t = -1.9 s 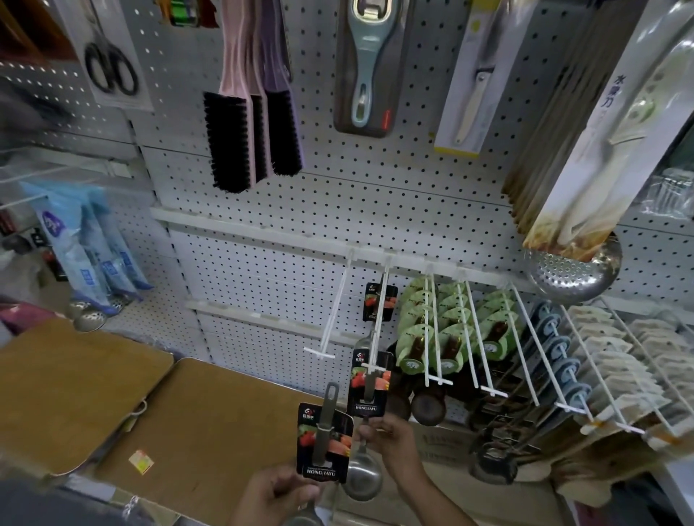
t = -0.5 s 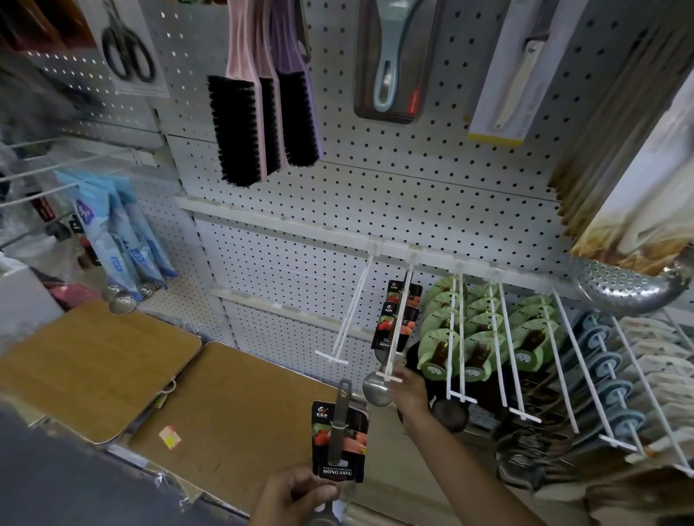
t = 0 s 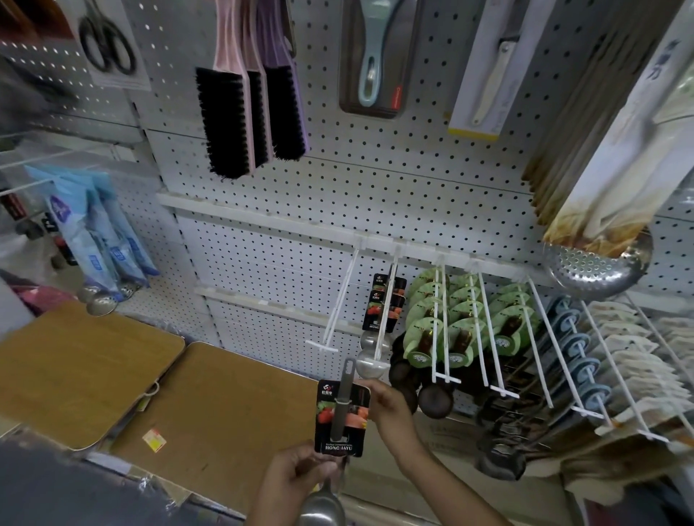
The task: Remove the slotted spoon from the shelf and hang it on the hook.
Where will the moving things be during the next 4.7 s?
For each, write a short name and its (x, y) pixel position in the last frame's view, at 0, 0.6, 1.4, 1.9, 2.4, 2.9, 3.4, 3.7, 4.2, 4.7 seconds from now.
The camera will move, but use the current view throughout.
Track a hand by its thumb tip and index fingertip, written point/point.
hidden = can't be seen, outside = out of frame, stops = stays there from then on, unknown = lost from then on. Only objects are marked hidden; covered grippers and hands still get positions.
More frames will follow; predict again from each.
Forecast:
steel ladle with black label card: (336, 445) (354, 497) (357, 475) (362, 427) (369, 373) (372, 357) (372, 358) (371, 355) (376, 345) (382, 342)
left hand: (335, 475)/(338, 470) (351, 496)/(354, 490) (355, 477)/(358, 480) (356, 442)/(362, 447) (364, 395)/(368, 400) (369, 380)/(367, 390) (368, 383)/(364, 380) (369, 384)/(360, 374) (358, 366)/(356, 349) (369, 342)/(364, 318)
right hand: (355, 388)/(345, 390) (364, 435)/(363, 417) (365, 413)/(363, 406) (367, 390)/(365, 384) (371, 345)/(370, 339) (373, 329)/(373, 323) (371, 333)/(371, 336) (373, 340)/(374, 337) (370, 353)/(376, 336) (423, 380)/(422, 364)

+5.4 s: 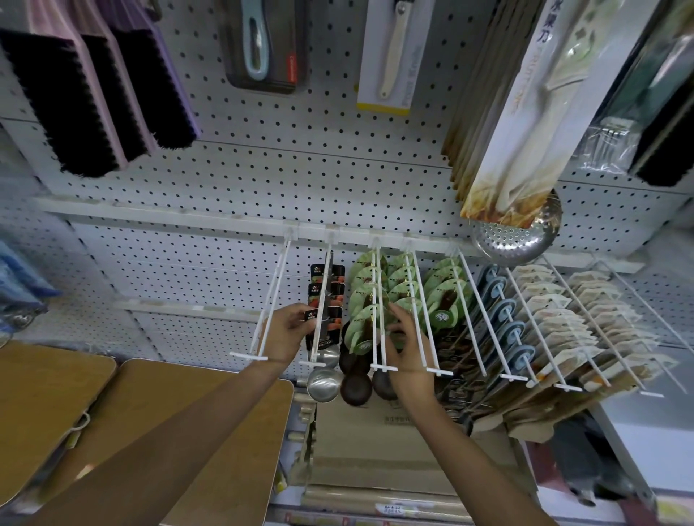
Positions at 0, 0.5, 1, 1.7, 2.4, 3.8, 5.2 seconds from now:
left hand: (313, 327)/(312, 316) (320, 318)/(323, 307) (343, 351)/(340, 327) (366, 337)/(358, 310) (370, 333)/(360, 322) (500, 384)/(511, 374) (484, 451)/(482, 413)
right hand: (380, 331)/(388, 305) (386, 322)/(384, 317) (426, 336)/(432, 317) (425, 321)/(417, 324) (423, 320)/(419, 328) (520, 379)/(518, 363) (525, 452)/(507, 413)

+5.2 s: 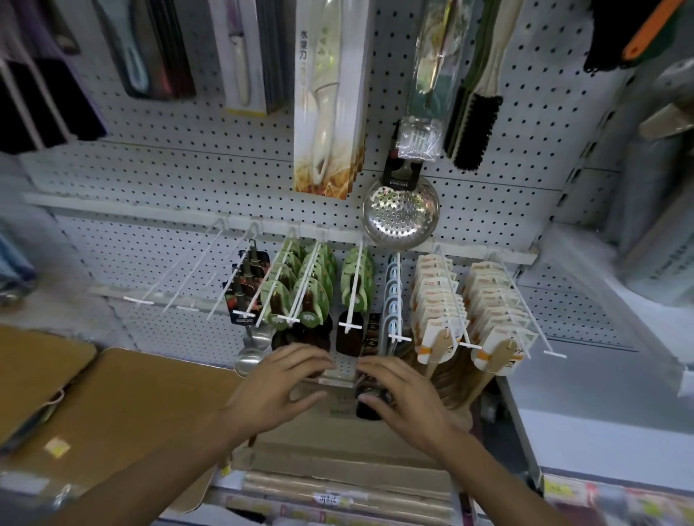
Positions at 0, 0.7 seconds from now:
left hand: (329, 392)/(336, 363) (275, 403)/(292, 340)
right hand: (359, 392)/(356, 363) (295, 395)/(310, 335)

